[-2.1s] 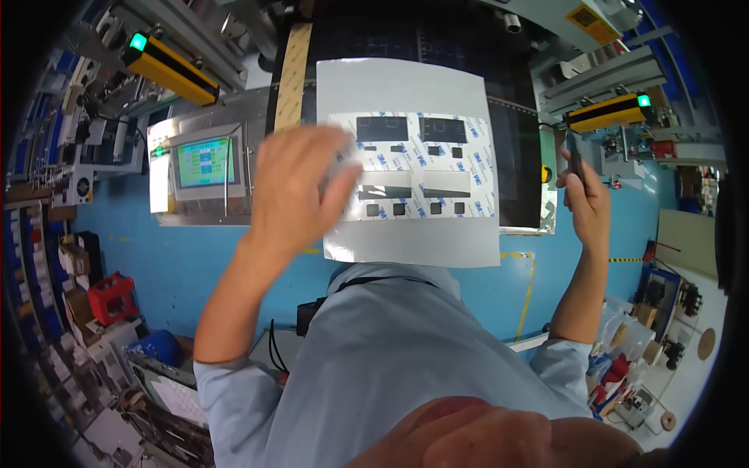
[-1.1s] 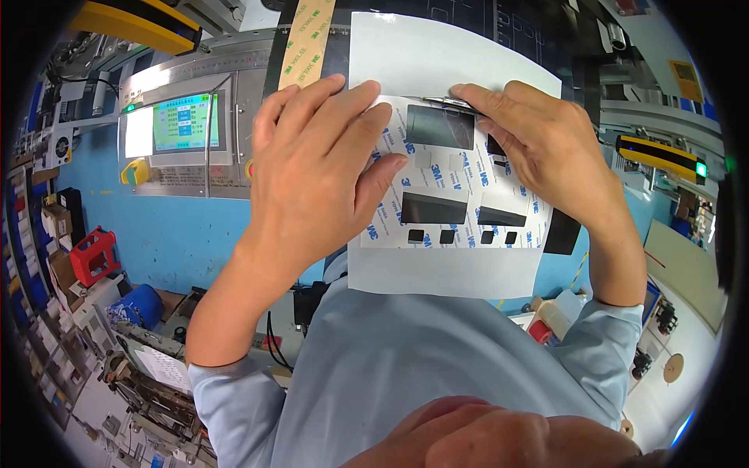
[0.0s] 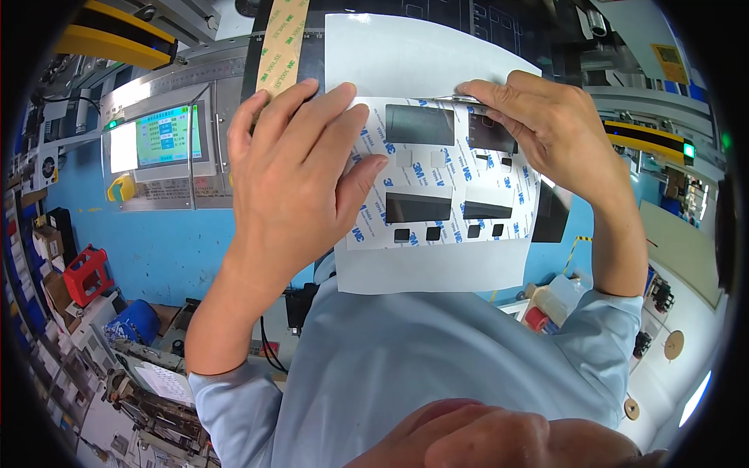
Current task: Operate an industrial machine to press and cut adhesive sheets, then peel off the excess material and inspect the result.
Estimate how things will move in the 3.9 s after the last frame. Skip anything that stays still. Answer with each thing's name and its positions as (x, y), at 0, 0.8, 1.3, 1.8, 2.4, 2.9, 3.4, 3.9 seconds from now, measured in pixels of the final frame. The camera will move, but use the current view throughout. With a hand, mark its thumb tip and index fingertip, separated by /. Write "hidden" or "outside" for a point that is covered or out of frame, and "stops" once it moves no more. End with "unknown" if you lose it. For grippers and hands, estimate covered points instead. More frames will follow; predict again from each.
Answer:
dark gray utility knife: (474, 101) (498, 105) (519, 111) (536, 119) (537, 121) (552, 119) (542, 99) (535, 97)
left hand: (364, 158)/(357, 114) (363, 158)/(355, 117) (359, 157)/(355, 113) (362, 157)/(357, 115) (362, 158)/(355, 114) (358, 157)/(355, 115) (488, 108)/(487, 96) (473, 88)/(468, 80)
right hand: (500, 117)/(473, 91) (525, 121)/(496, 95) (540, 127)/(519, 103) (552, 133)/(534, 110) (555, 135)/(536, 111) (562, 134)/(552, 112) (535, 121)/(544, 99) (526, 119)/(541, 97)

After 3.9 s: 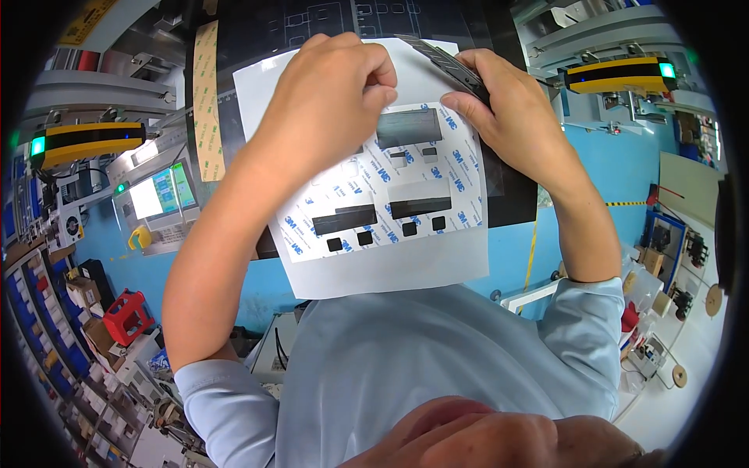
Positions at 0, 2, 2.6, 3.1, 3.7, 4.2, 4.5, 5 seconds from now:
white die-cut 3M adhesive sheet: (372, 178) (372, 178) (372, 178) (372, 178) (372, 178) (372, 178) (372, 178) (365, 203)
dark gray utility knife: (456, 71) (462, 68) (465, 64) (570, 228) (622, 249) (615, 216) (581, 177) hidden
left hand: (379, 89)/(371, 82) (273, 119)/(264, 113) (230, 121)/(252, 112) (577, 218)/(575, 215) (613, 178)/(611, 168) (612, 185)/(611, 174) (584, 259)/(563, 256) (391, 268)/(403, 276)
right hand: (452, 98)/(465, 68) (453, 95)/(468, 65) (464, 93)/(477, 69) (543, 234)/(549, 215) (619, 248)/(621, 232) (620, 216)/(615, 195) (576, 186)/(569, 165) (533, 163)/(537, 145)

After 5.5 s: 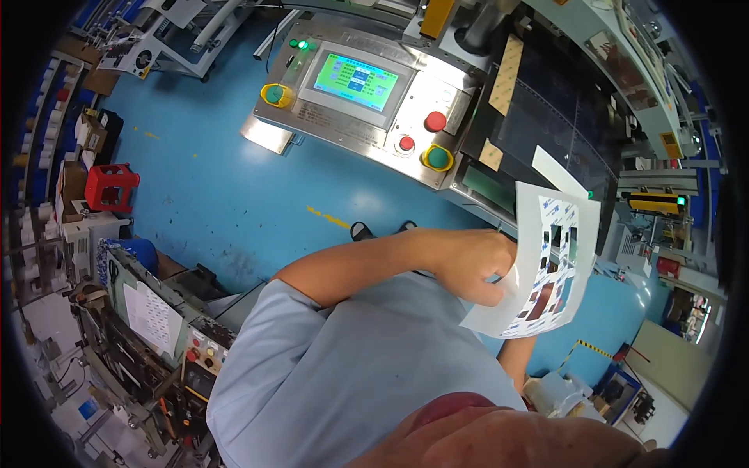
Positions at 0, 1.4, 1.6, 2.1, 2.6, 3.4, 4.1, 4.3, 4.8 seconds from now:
white die-cut 3M adhesive sheet: (552, 262) (490, 325) (487, 315) (480, 311) (473, 301) (475, 294) (441, 213) (451, 217) (452, 267)
left hand: (493, 295)/(499, 291) (341, 105)/(334, 95) (341, 101)/(334, 94) (340, 97)/(332, 91) (340, 97)/(331, 92) (328, 210)/(330, 204) (396, 186)/(414, 182) (421, 165)/(434, 154) (450, 224)/(474, 200)
right hand: (553, 297)/(554, 265) (493, 380)/(512, 375) (486, 379)/(508, 369) (476, 384)/(500, 364) (470, 381)/(499, 358) (469, 374)/(496, 356) (441, 324)/(460, 304) (449, 317)/(471, 298) (440, 337)/(455, 326)

